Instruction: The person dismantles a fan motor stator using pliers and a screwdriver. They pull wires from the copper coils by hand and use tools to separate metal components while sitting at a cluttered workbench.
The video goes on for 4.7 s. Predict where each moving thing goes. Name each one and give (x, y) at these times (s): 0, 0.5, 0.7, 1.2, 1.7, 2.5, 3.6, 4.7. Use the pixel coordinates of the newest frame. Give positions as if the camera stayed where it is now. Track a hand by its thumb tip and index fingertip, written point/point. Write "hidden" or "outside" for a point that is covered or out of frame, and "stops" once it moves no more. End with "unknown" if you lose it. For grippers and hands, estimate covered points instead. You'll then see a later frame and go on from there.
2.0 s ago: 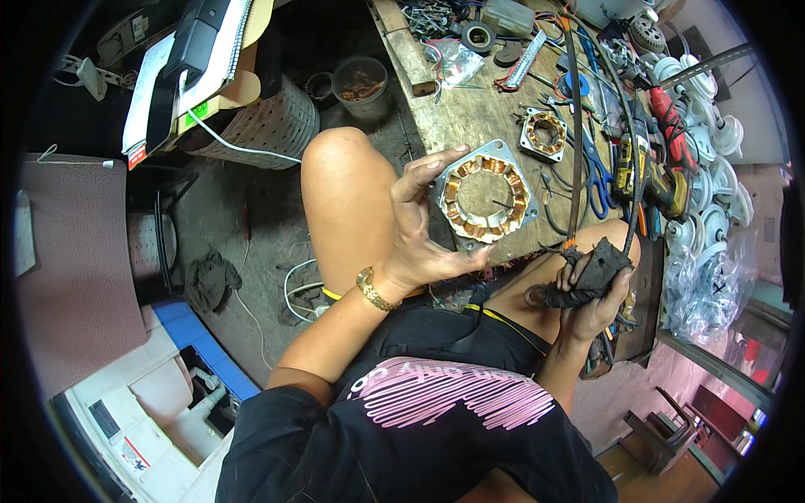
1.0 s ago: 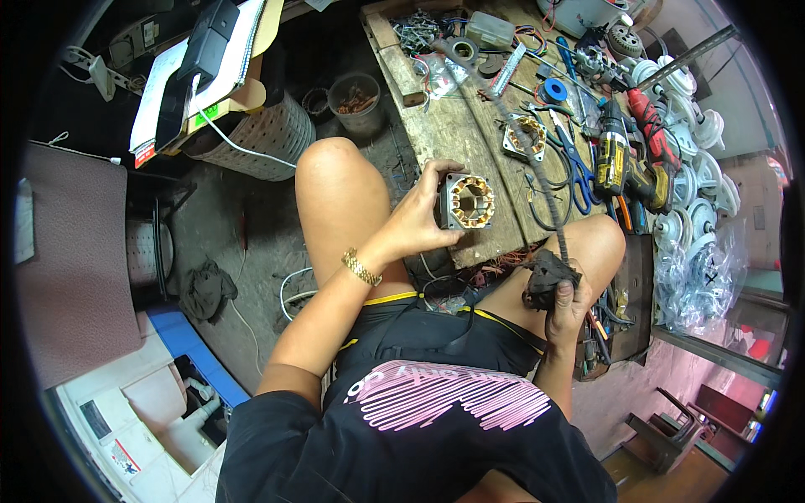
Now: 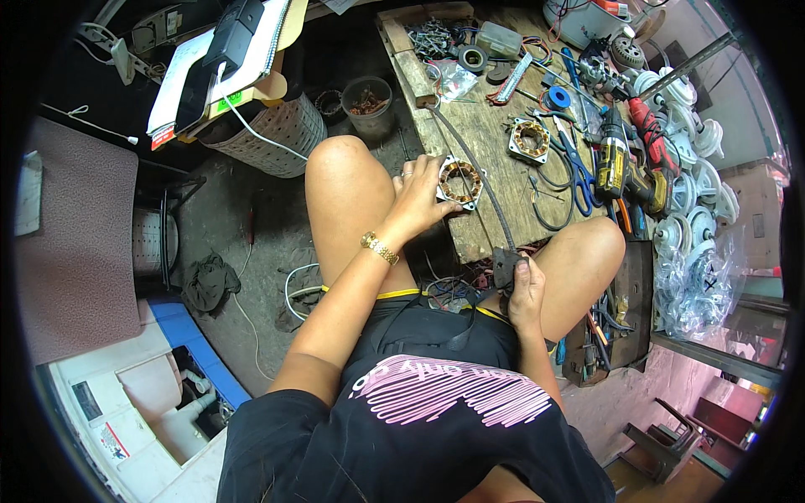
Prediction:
square motor stator with copper coils: (459, 184) (459, 183) (460, 185) (458, 183) (461, 186) (462, 189) (461, 167) (429, 78)
hacksaw with black wrapped handle: (484, 211) (481, 210) (481, 216) (483, 223) (476, 204) (475, 211) (481, 199) (447, 96)
left hand: (456, 209)/(442, 157) (451, 180)/(434, 164) (446, 182)/(433, 169) (446, 182)/(435, 169) (448, 184)/(439, 170) (449, 184)/(439, 171) (449, 161)/(440, 147) (435, 90)/(410, 60)
right hand: (520, 260)/(501, 268) (515, 259)/(499, 265) (512, 261)/(501, 274) (510, 271)/(497, 279) (502, 252)/(491, 262) (497, 262)/(487, 269) (496, 255)/(501, 225) (465, 127)/(465, 98)

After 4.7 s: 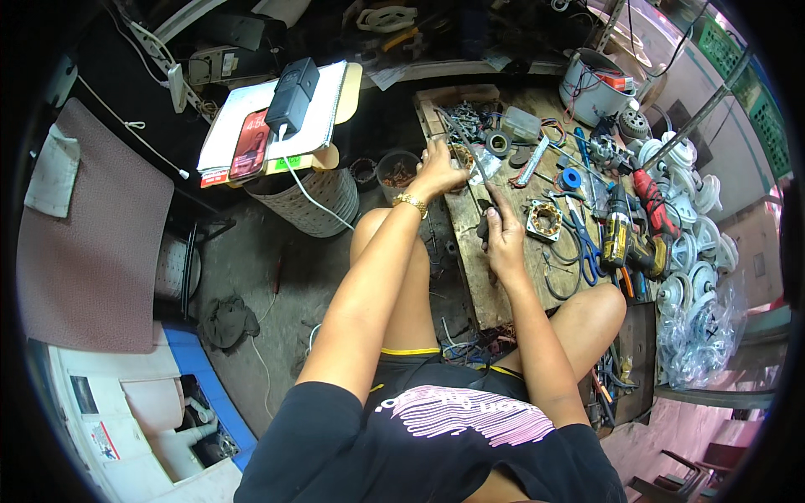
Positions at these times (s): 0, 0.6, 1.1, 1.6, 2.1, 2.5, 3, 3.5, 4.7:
hacksaw with black wrapped handle: (475, 182) (472, 178) (471, 181) (478, 190) (467, 166) (472, 174) (477, 190) (466, 165) (468, 159)
left hand: (463, 171)/(442, 141) (447, 153)/(437, 147) stops
right hand: (489, 210)/(491, 184) (484, 209)/(486, 183) (484, 212)/(485, 185) (498, 222)/(498, 196) (482, 200)/(481, 173) (486, 207)/(485, 180) (493, 208)/(493, 179) (481, 189)/(480, 164) (468, 182)/(483, 157)

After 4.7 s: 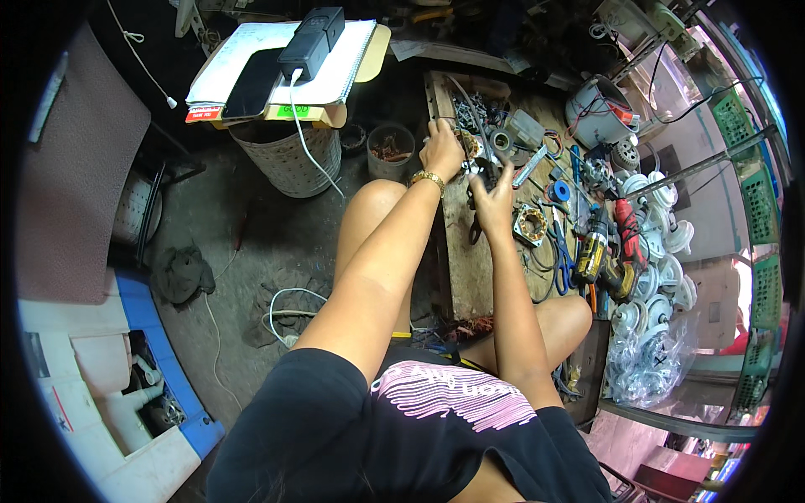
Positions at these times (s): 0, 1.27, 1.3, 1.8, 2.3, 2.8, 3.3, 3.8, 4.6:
hacksaw with black wrapped handle: (478, 151) (484, 162) (483, 157) (483, 167) (480, 136) (479, 132) (486, 147) (481, 151) (476, 171)
right hand: (473, 173)/(492, 152) (498, 199)/(487, 213) (498, 195)/(485, 211) (491, 199)/(481, 210) (486, 154)/(497, 144) (484, 153)/(490, 130) (492, 182)/(495, 155) (486, 185)/(492, 159) (482, 208)/(488, 178)

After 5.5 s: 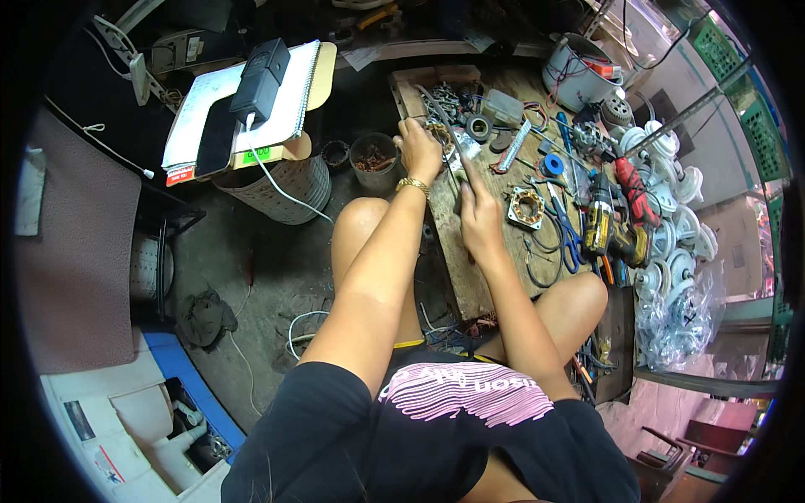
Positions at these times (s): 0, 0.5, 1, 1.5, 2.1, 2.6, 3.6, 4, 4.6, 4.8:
hacksaw with black wrapped handle: (454, 155) (454, 149) (448, 129) (464, 183) (458, 145) (455, 149) (460, 191) (449, 153) (461, 195) (454, 176)
right hand: (466, 185)/(468, 153) (474, 179)/(476, 150) (460, 158)/(460, 129) (484, 219)/(486, 187) (468, 176)/(471, 147) (464, 179)/(471, 149) (476, 222)/(479, 189) (461, 183)/(465, 151) (471, 232)/(475, 197) (469, 207)/(472, 172)

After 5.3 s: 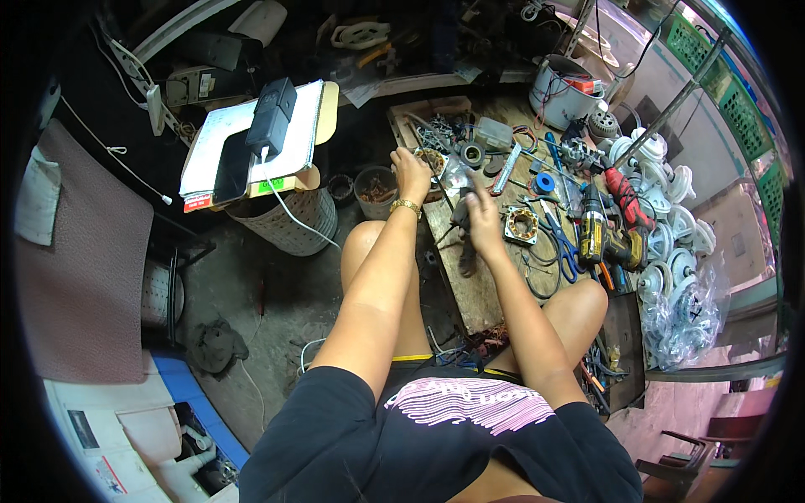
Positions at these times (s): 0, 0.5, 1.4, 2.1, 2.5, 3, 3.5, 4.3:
square motor stator with copper coils: (430, 163) (419, 176) (450, 200) (445, 241) (447, 249) (453, 254) (457, 232) (428, 179)
hacksaw with black wrapped handle: (457, 204) (429, 181) (485, 220) (551, 201) (554, 207) (498, 204) (494, 167) (463, 197)
left hand: (419, 160)/(408, 153) (411, 163)/(415, 162) (424, 175)/(454, 171) (400, 218)/(447, 185) (404, 223)/(449, 193) (422, 259)/(442, 213) (447, 228)/(443, 196) (418, 169)/(406, 182)
right hand: (466, 199)/(467, 178) (447, 210)/(452, 185) (523, 274)/(509, 259) (564, 294)/(560, 281) (540, 287)/(562, 270) (480, 275)/(500, 263) (477, 219)/(500, 189) (489, 220)/(484, 225)

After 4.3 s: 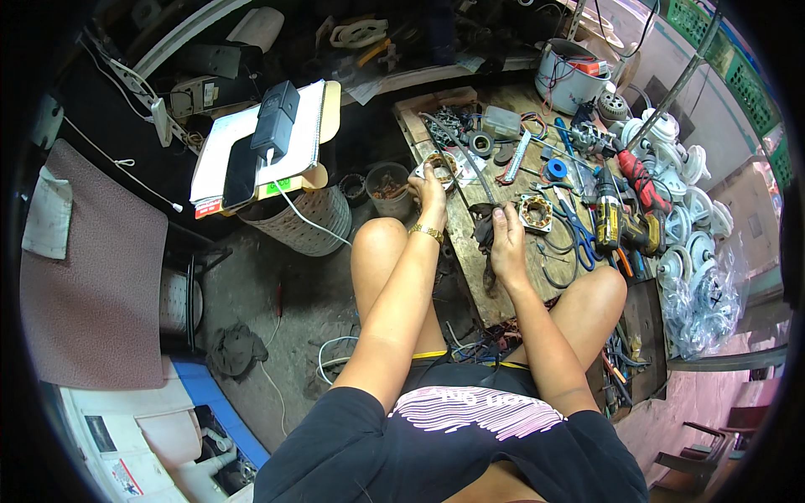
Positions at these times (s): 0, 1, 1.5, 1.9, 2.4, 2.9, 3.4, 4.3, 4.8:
hacksaw with black wrapped handle: (470, 186) (464, 192) (456, 193) (458, 193) (463, 199) (463, 200) (460, 193) (449, 172) (454, 164)
left hand: (425, 162)/(414, 175) (422, 154)/(419, 155) (423, 156)/(421, 155) (424, 154)/(420, 157) (428, 158)/(423, 157) (430, 153)/(422, 152) stops
right hand: (499, 207)/(494, 213) (487, 217)/(486, 218) (475, 220)/(476, 225) (477, 223)/(479, 222) (480, 226)/(479, 230) (484, 228)/(481, 239) (478, 212)/(477, 225) (471, 198)/(469, 210) (469, 188)/(467, 193)

